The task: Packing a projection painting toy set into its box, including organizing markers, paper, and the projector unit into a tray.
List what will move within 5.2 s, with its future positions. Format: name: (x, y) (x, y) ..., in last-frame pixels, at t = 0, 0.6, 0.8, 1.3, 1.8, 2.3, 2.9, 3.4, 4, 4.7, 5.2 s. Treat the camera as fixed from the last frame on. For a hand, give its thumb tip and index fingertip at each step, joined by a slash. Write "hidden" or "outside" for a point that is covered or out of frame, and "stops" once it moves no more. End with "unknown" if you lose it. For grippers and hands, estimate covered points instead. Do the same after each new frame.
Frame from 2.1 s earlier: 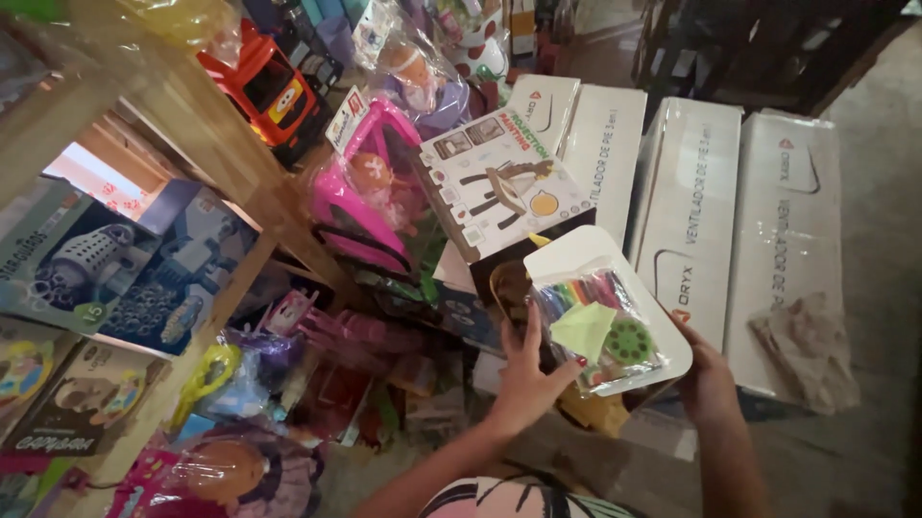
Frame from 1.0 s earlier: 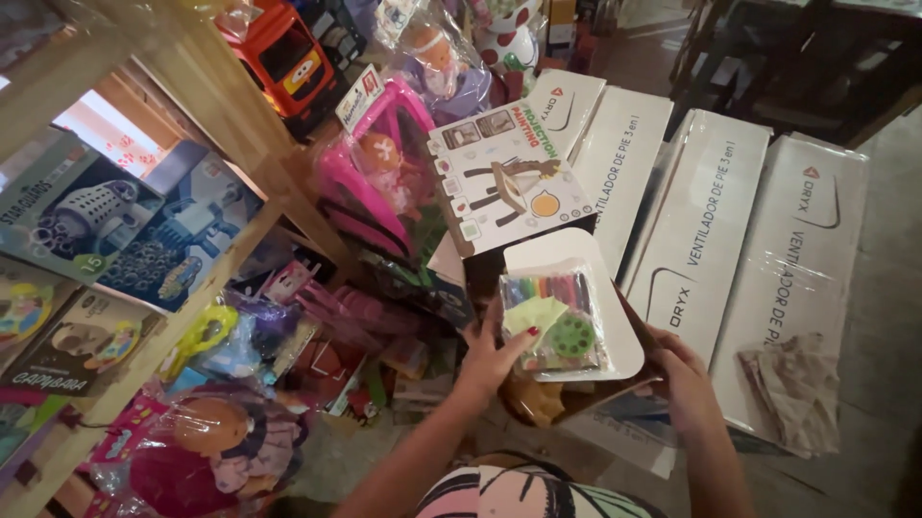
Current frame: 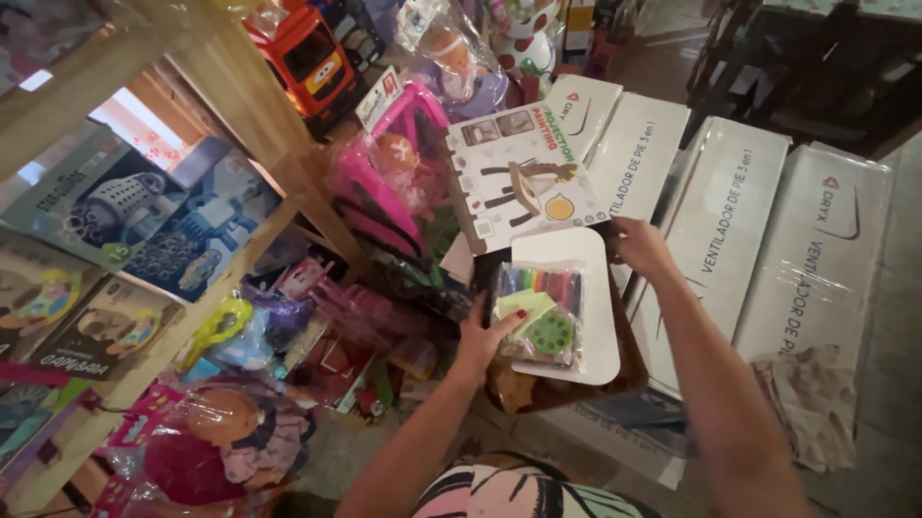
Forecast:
brown tray with toy parts: (559, 340) (555, 324) (555, 322) (552, 328) (548, 319) (534, 320) (529, 321) (546, 321) (550, 317) (550, 308) (552, 305)
clear packet of markers and discs: (537, 314) (538, 306) (528, 307) (504, 309) (499, 298) (476, 325) (483, 315) (505, 307) (506, 298) (508, 295) (528, 291)
white rounded sheet: (568, 305) (568, 294) (567, 295) (667, 264) (652, 379) (630, 320) (635, 278) (698, 291) (689, 297) stops
left hand: (528, 314)/(484, 295) (532, 302)/(484, 282) (524, 295)/(481, 284) (508, 296)/(479, 283) (507, 292)/(482, 280) (540, 304)/(480, 268) (543, 328)/(490, 271) (546, 332)/(492, 273) (540, 323)/(491, 270) (582, 276)/(569, 240) (516, 231)/(536, 196)
right hand: (601, 239)/(599, 232) (629, 259)/(610, 215) (606, 275)/(627, 280) (707, 278)/(709, 269) (662, 335)/(648, 319) (657, 322)/(641, 307) (673, 308)/(675, 288) (741, 295)/(744, 296) (579, 405)/(588, 354) (555, 367)/(582, 345) (551, 361)/(579, 337)

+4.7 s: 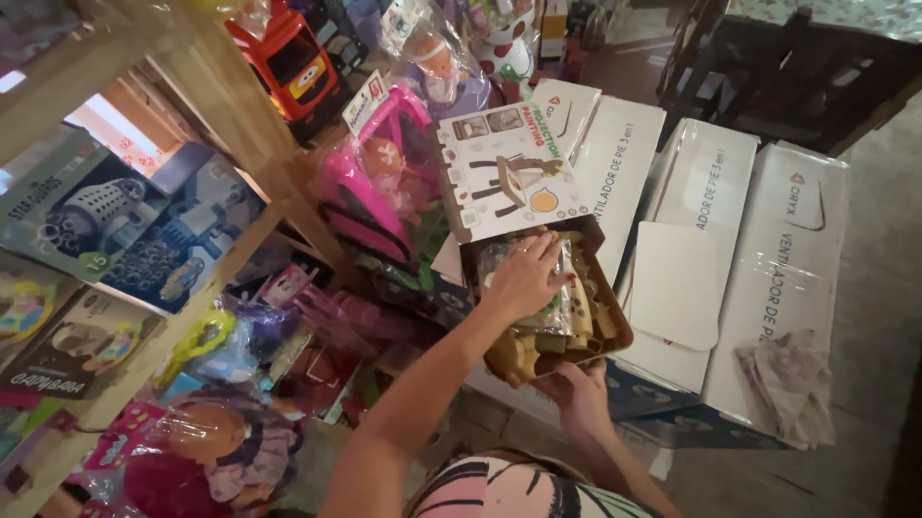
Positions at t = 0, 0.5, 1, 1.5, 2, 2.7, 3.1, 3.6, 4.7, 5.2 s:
Projection Painting toy box: (511, 171) (510, 170) (515, 182) (536, 204) (554, 227) (583, 204) (581, 170) (585, 188) (592, 196) (624, 206)
brown tray with toy parts: (550, 305) (552, 302) (567, 306) (578, 299) (595, 278) (594, 142) stops
clear packet of markers and discs: (527, 288) (548, 283) (548, 283) (548, 283) hidden hidden hidden hidden hidden hidden
left hand: (576, 274)/(560, 239) (507, 233)/(526, 198) (536, 223)/(552, 213) (547, 265)/(567, 230) (574, 244)/(581, 245) (534, 163)/(560, 155) (521, 124)/(528, 124) (574, 71)/(563, 68) (564, 101)/(617, 93) (624, 138)/(617, 150)
right hand: (555, 364)/(579, 342) (550, 358)/(575, 333) (569, 344)/(585, 309) (574, 307)/(592, 288) (556, 254)/(563, 251) (580, 258)/(582, 249) (675, 146)/(640, 173) (623, 149)/(636, 130) (668, 136)/(665, 111) (685, 251)/(708, 233)

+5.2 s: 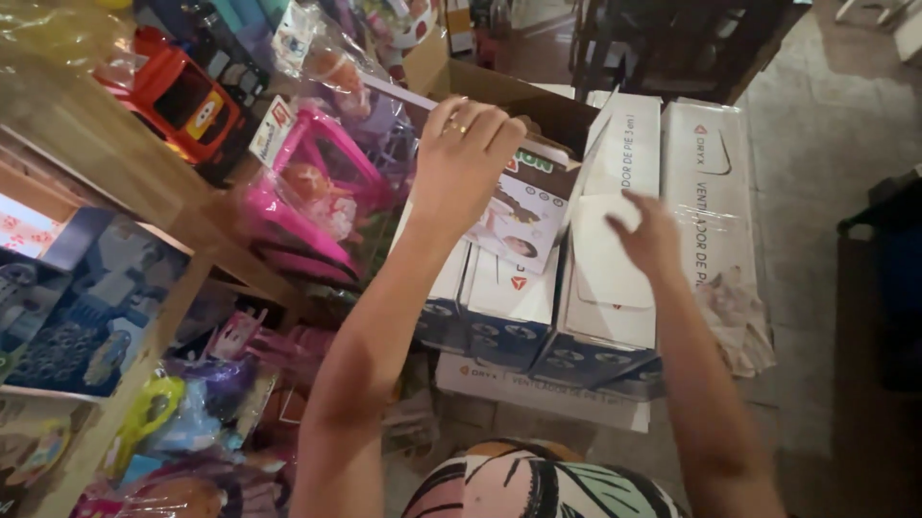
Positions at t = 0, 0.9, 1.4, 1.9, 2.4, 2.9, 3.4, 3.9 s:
Projection Painting toy box: (519, 187) (493, 177) (484, 183) (477, 180) (468, 178) (480, 189) (457, 179) (515, 179)
white rounded sheet: (612, 250) (703, 117) (489, 6) (437, 86) hidden hidden hidden hidden
left hand: (517, 120)/(512, 132) (480, 177)/(485, 198) (475, 180)/(486, 199) (483, 180)/(482, 200) (483, 183)/(483, 198) (419, 156)/(419, 175) (379, 155)/(342, 114) (410, 150)/(418, 131)
right hand: (609, 214)/(626, 192) (769, 118)/(784, 111) (560, 36)/(584, 11) (508, 95)/outside (501, 129)/(491, 136) (526, 171)/(515, 177) (495, 214)/(486, 213) (462, 221)/(443, 187)

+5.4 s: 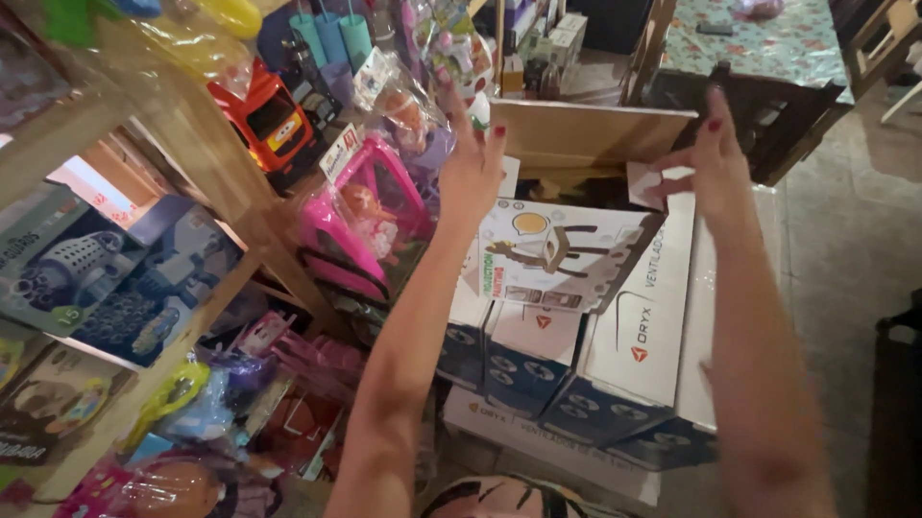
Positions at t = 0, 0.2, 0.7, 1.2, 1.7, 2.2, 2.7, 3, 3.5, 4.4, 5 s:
Projection Painting toy box: (568, 227) (569, 227) (563, 233) (563, 230) (564, 229) (567, 229) (582, 229) (597, 232) (593, 234) (592, 239) (582, 236)
beige cleaning cloth: (759, 384) (759, 384) (759, 384) (759, 384) (759, 384) (759, 384) (770, 378) (744, 363) (699, 327) (667, 190) (701, 262)
left hand: (500, 132)/(455, 94) (502, 106)/(488, 96) (500, 182)/(501, 166) (510, 197)/(507, 172) (517, 217)/(477, 150) (519, 194)/(508, 156) (550, 209)/(520, 177) (577, 231)/(535, 198) (571, 237)/(531, 204) (527, 227)/(496, 203) (528, 223)/(495, 202)
right hand: (709, 116)/(713, 96) (686, 111)/(673, 125) (649, 200)/(653, 176) (648, 211)/(652, 187) (639, 232)/(654, 191) (675, 301)/(704, 274) (694, 375)/(727, 359) (704, 367)/(709, 353) (597, 344)/(635, 311) (533, 245)/(550, 205) (608, 305)/(624, 279)

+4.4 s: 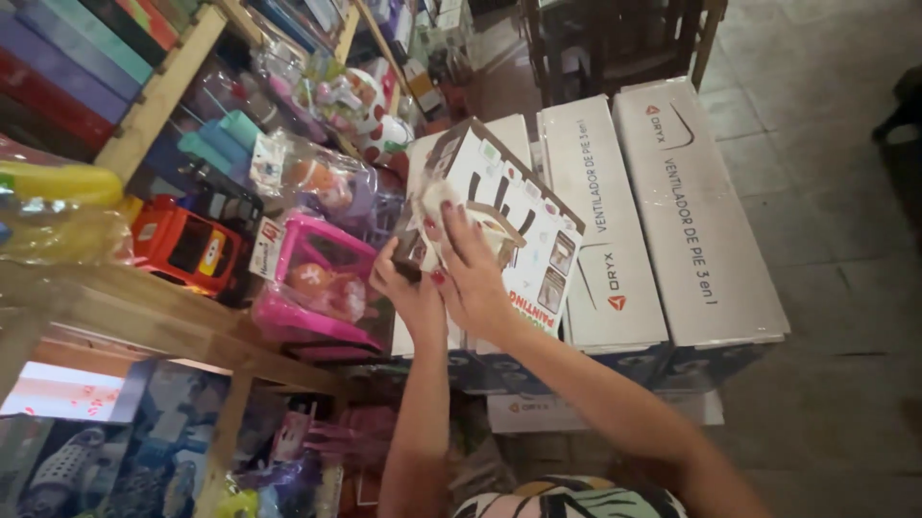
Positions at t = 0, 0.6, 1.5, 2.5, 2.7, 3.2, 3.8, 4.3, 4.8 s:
Projection Painting toy box: (497, 230) (484, 233) (483, 235) (498, 243) (491, 233) (467, 239) (469, 236) (460, 235) (469, 237)
beige cleaning cloth: (436, 213) (546, 241) (573, 215) (607, 227) (603, 197) (522, 163) (373, 207) (400, 224) (486, 172)
left hand: (430, 249)/(393, 240) (425, 248)/(390, 241) (443, 254)/(386, 245) (430, 264)/(391, 237) (440, 275)/(386, 237) (420, 288)/(373, 263) (414, 276)/(359, 240) (412, 278)/(351, 234) (423, 270)/(382, 254)
right hand: (434, 269)/(431, 225) (550, 278)/(553, 247) (556, 218)/(578, 206) (606, 226)/(601, 241) (593, 194)/(597, 214) (535, 170)/(553, 180) (412, 229)/(410, 189) (424, 256)/(409, 201) (501, 211)/(510, 144)

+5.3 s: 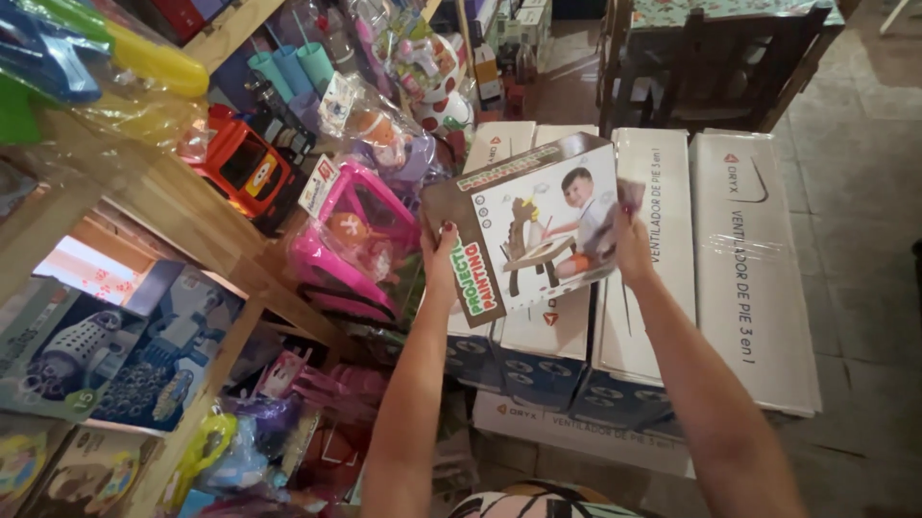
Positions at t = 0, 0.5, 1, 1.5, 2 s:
beige cleaning cloth: (628, 199) (575, 212) (490, 204) (602, 199) (465, 270)
left hand: (456, 223)/(423, 210) (439, 212)/(415, 206) (435, 210)/(411, 201) stops
right hand: (623, 208)/(611, 216) (573, 234)/(577, 208) (468, 247)/(455, 211) (580, 215)/(605, 186) (464, 324)/(449, 292)

